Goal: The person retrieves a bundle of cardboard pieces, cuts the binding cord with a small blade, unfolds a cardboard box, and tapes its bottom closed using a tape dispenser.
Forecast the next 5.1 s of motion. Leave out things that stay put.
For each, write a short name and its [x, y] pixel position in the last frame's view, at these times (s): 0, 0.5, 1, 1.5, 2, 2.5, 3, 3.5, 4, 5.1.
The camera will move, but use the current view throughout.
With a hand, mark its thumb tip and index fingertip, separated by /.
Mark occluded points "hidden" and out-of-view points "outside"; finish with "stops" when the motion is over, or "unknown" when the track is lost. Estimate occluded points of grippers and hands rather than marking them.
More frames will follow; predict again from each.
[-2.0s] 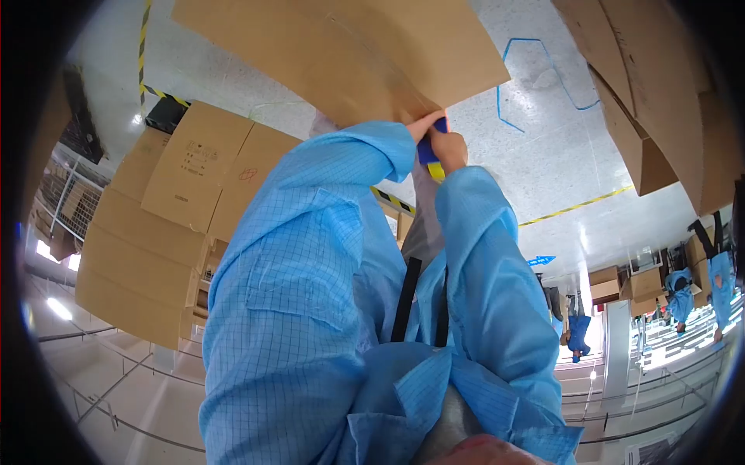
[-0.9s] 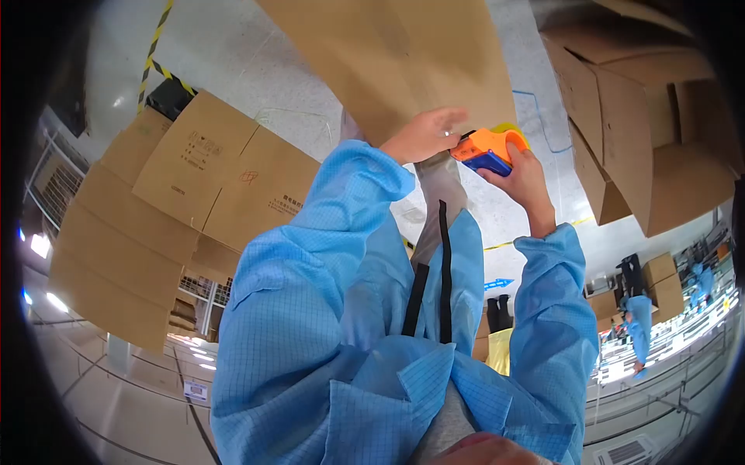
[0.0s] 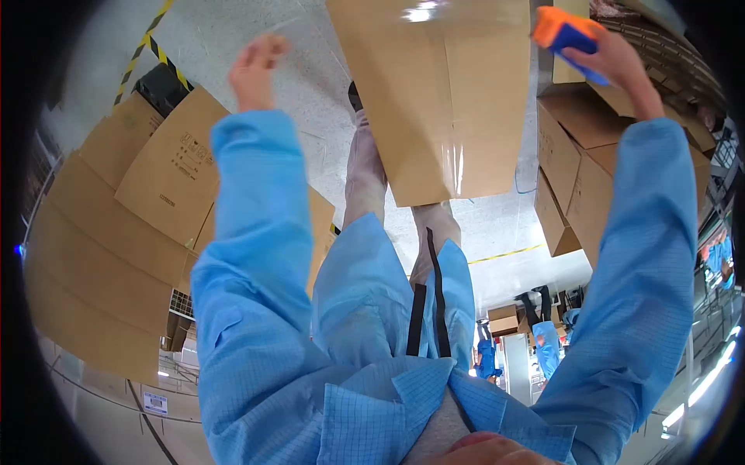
orange and blue tape dispenser: [570, 42] [580, 13] [551, 37] [534, 119] [512, 241] [514, 247] [544, 219] [524, 198] [523, 202] [505, 169]
large taped cardboard box: [440, 93] [440, 93] [444, 85] [431, 107] [431, 107] [431, 107] [431, 107] [431, 107] [457, 140] [442, 136]
left hand: [274, 41]/[279, 37] [293, 14]/[289, 12] outside [382, 20]/[352, 7] [490, 237]/[492, 231] [434, 258]/[432, 254] [381, 224]/[375, 222] [387, 192]/[378, 188] [417, 201]/[406, 194] [413, 199]/[406, 190]
right hand: [569, 51]/[582, 32] [570, 16]/[596, 10] [529, 20]/[549, 23] [530, 131]/[547, 122] [513, 259]/[524, 238] [514, 263]/[525, 248] [538, 226]/[553, 220] [515, 200]/[528, 193] [516, 201]/[529, 198] [509, 203]/[518, 197]

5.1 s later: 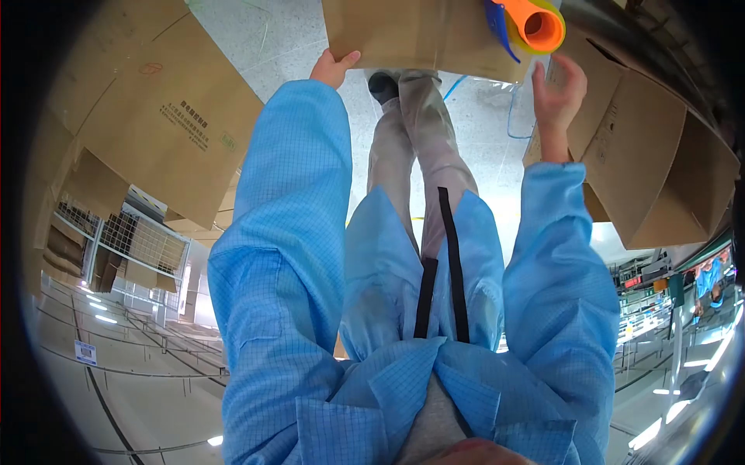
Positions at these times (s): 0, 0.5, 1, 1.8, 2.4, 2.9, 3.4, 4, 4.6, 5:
large taped cardboard box: [425, 33] [420, 37] [421, 34] [436, 18] [430, 18] [416, 21] outside outside outside outside
left hand: [359, 51]/[351, 45] [351, 49]/[348, 45] [360, 55]/[354, 56] [355, 31]/[372, 50] [354, 37]/[349, 40] [355, 32]/[350, 42] [364, 4]/outside unknown
right hand: [534, 60]/[551, 54] [506, 69]/[506, 76] [498, 80]/[483, 93] [433, 31]/[424, 37] [459, 46]/[450, 47] [506, 63]/[492, 57] [571, 42]/[560, 42] unknown

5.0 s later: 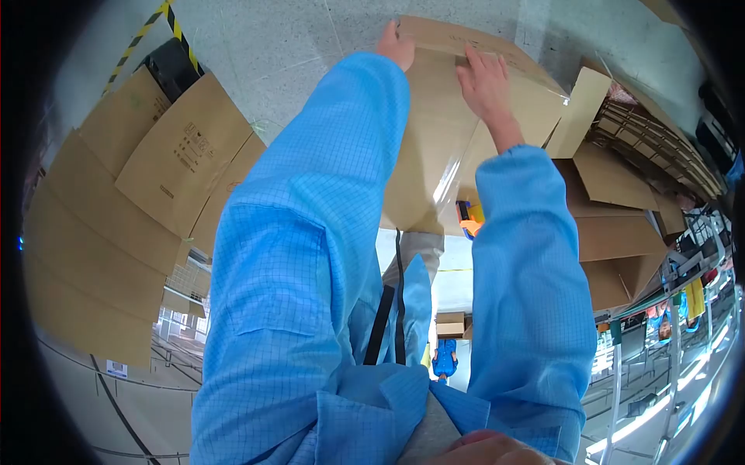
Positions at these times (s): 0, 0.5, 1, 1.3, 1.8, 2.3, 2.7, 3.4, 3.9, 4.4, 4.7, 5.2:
large taped cardboard box: [466, 128] [463, 129] [460, 132] [458, 135] [447, 152] stops
left hand: [413, 32]/[408, 21] [427, 61]/[445, 48] [428, 77]/[449, 63] [422, 82]/[415, 57] [331, 192]/[317, 182] [348, 290]/[333, 282] [359, 380]/[359, 374] [380, 419]/[379, 420] [407, 425]/[409, 424] [462, 421]/[466, 419] [471, 429]/[473, 429] [444, 446]/[445, 446]
right hand: [465, 68]/[466, 48] [472, 57]/[471, 48] [538, 79]/[536, 74] [523, 83]/[530, 80] [370, 438]/[336, 402] outside [375, 457]/[376, 454] [380, 414]/[374, 411] [409, 422]/[402, 421] [463, 418]/[460, 419] [470, 423]/[466, 426] [444, 444]/[440, 446]

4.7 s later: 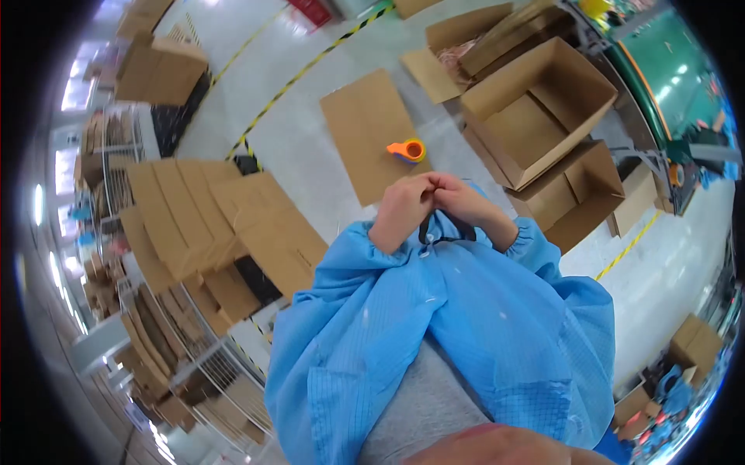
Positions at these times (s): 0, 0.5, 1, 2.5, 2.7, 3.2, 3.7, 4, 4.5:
left hand: [431, 199]/[430, 191] [352, 195]/[350, 186] [302, 217]/[299, 211] [344, 187]/[347, 179] [363, 179]/[363, 174] [398, 165]/[395, 162] [404, 167]/[404, 165] [406, 169]/[404, 168] [402, 184]/[400, 185]
right hand: [429, 199]/[413, 195] [356, 196]/[338, 185] [302, 215]/[291, 205] [357, 180]/[348, 178] [373, 171]/[367, 172] [409, 164]/[403, 164] [411, 166]/[413, 167] [412, 166]/[413, 168] [408, 181]/[407, 182]

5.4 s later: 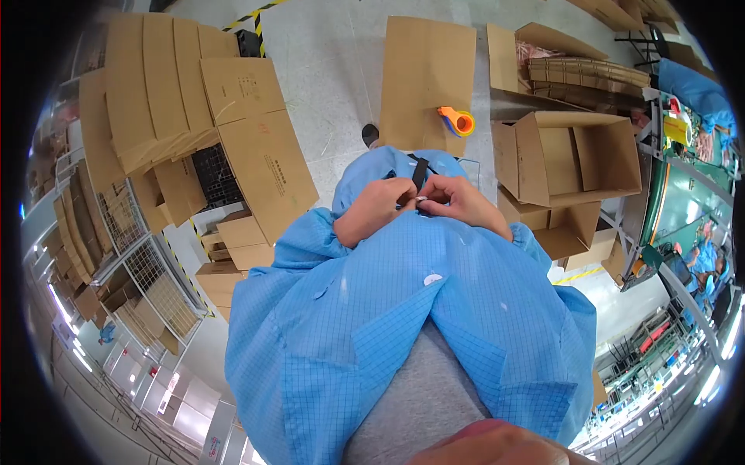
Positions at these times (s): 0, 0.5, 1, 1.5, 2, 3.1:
orange and blue tape dispenser: [456, 121] [456, 121] [456, 121] [455, 118] [457, 144] [372, 191]
left hand: [415, 203]/[410, 198] [358, 206]/[353, 199] [420, 187]/[411, 187] [455, 230]/[456, 233] [438, 290]/[439, 291] [318, 276]/[318, 275]
right hand: [425, 206]/[424, 200] [365, 199]/[367, 196] [449, 181]/[456, 194] [450, 129]/[459, 127] [461, 156]/[464, 156] [367, 247]/[356, 225]

